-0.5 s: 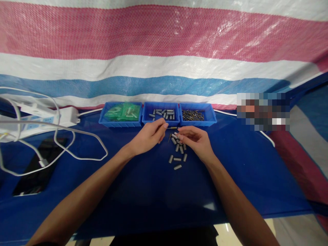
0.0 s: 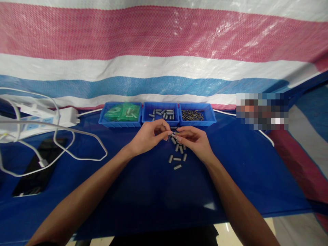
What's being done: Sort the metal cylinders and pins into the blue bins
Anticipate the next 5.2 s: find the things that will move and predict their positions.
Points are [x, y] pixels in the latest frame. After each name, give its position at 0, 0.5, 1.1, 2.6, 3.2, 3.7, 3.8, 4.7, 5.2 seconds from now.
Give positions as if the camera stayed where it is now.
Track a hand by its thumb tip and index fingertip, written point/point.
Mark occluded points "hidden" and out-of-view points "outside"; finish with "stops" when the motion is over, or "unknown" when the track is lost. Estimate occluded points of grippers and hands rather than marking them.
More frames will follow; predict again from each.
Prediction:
silver metal cylinder: [173, 135] [175, 134] [188, 130] [174, 135] [174, 135] [176, 133] [176, 134] [177, 135] [194, 121]
left hand: [174, 133]/[169, 133] [173, 134]/[172, 139] [168, 139]/[170, 137] [166, 137]/[165, 137] [169, 136]/[169, 138] [172, 133]/[171, 135] [172, 131]/[170, 136] [174, 135]/[171, 136] [183, 166]/[187, 141]
right hand: [176, 139]/[177, 131] [177, 137]/[177, 134] [188, 127]/[188, 121] [176, 137]/[174, 133] [176, 139]/[174, 136] [178, 136]/[178, 133] [178, 136]/[178, 133] [180, 134]/[179, 132] [196, 123]/[195, 118]

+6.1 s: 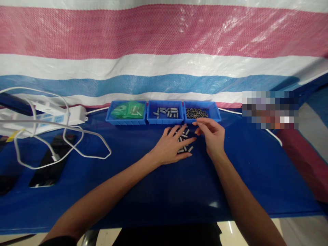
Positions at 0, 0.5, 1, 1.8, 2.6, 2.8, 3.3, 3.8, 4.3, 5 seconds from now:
pile of metal cylinders: [184, 141] [178, 137] [174, 138] [169, 139] stops
silver metal cylinder: [195, 123] [195, 123] [193, 124] [178, 132] [173, 130] [178, 115] hidden hidden hidden hidden
silver metal cylinder: hidden hidden hidden hidden hidden [161, 143] [160, 141] [160, 130] [166, 130] [170, 134]
left hand: [191, 154]/[194, 139] [183, 145]/[185, 140] [181, 145]/[180, 142] [174, 136]/[170, 129] [173, 139]/[166, 131] [168, 152]/[164, 140] [160, 142]/[160, 136] [163, 132]/[160, 128] [168, 133]/[164, 128] [169, 134]/[166, 133]
right hand: [198, 123]/[197, 120] [197, 124]/[194, 120] [193, 126]/[190, 118] [185, 134]/[181, 129] [177, 133]/[176, 129] [180, 127]/[180, 118] [189, 127]/[187, 122] [187, 133]/[188, 131] [180, 134]/[179, 131] [175, 139]/[175, 129]

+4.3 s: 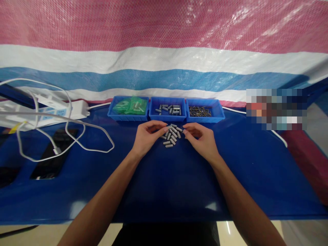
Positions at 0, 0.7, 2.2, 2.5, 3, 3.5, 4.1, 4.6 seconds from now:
silver metal cylinder: hidden hidden [170, 127] [168, 128] [172, 130] [174, 118] hidden hidden
left hand: [170, 130]/[166, 126] [172, 131]/[169, 130] [171, 130]/[169, 128] [168, 123]/[166, 133] [173, 130]/[170, 130] [165, 129]/[168, 127] [164, 133]/[167, 133] [165, 126]/[168, 125]
right hand: [183, 132]/[182, 129] [177, 136]/[178, 126] [182, 128]/[181, 124] [176, 134]/[176, 125] [173, 134]/[173, 128] [173, 124]/[173, 117] [181, 126]/[180, 120] [181, 126]/[180, 121]

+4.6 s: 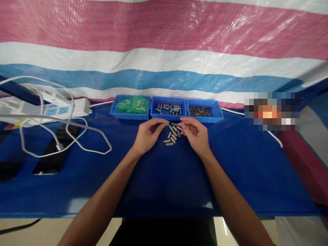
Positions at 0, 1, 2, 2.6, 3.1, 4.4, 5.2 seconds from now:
silver metal cylinder: hidden hidden [167, 141] [166, 137] [165, 135] [170, 128] [172, 129]
left hand: [166, 124]/[168, 123] [171, 127]/[164, 122] [168, 126]/[166, 126] [168, 140]/[169, 136] [166, 139]/[168, 137] [171, 130]/[166, 127] [170, 131]/[168, 126]
right hand: [181, 125]/[180, 120] [178, 128]/[177, 121] [174, 126]/[173, 123] [178, 127]/[177, 121] [179, 127]/[178, 121] [173, 133]/[173, 125] [173, 131]/[173, 127]

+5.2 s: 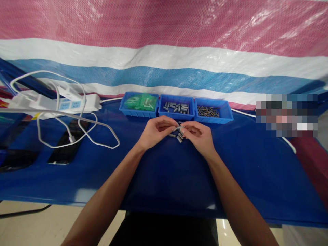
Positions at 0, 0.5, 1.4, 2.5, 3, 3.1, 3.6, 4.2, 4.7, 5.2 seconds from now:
silver metal cylinder: [172, 135] [172, 136] [178, 126] [179, 117] hidden hidden hidden hidden hidden hidden
silver metal cylinder: hidden hidden hidden [176, 129] [174, 129] [174, 129] [174, 125] [173, 124] [179, 127] [183, 121]
left hand: [177, 130]/[175, 125] [172, 138]/[174, 136] [177, 125]/[174, 125] [169, 126]/[174, 125] [173, 131]/[178, 130] [173, 130]/[177, 128] [176, 123]/[176, 121] [175, 123]/[172, 120] [180, 130]/[174, 124] [177, 132]/[180, 131]
right hand: [181, 130]/[181, 126] [185, 123]/[183, 116] [182, 130]/[180, 124] [180, 123]/[179, 116] [190, 124]/[187, 119] [191, 123]/[189, 119] [190, 123]/[188, 120] [187, 125]/[185, 122] [180, 132]/[179, 126] [182, 122]/[182, 112]

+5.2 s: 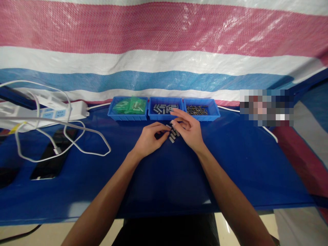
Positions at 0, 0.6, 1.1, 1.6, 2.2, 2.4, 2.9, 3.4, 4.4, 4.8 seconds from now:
silver metal cylinder: [171, 139] [173, 138] [170, 133] [170, 128] [167, 127] [170, 128] [172, 129] [179, 119] hidden hidden
silver metal cylinder: hidden hidden [176, 135] [176, 135] [176, 135] [176, 135] [176, 135] [176, 136] [166, 126] [167, 126]
left hand: [169, 133]/[171, 132] [174, 143]/[176, 143] [170, 135]/[173, 134] [171, 133]/[166, 128] [168, 124]/[165, 124] [171, 131]/[165, 124] [172, 131]/[168, 126] [173, 140]/[179, 137] [171, 130]/[169, 124] [168, 122]/[168, 130]
right hand: [172, 123]/[171, 113] [183, 123]/[181, 118] [182, 122]/[181, 118] [178, 125]/[176, 122] [177, 127]/[175, 123] [175, 129]/[173, 124] [172, 130]/[171, 128] [179, 122]/[177, 115] [181, 123]/[180, 119] [180, 124]/[178, 121]

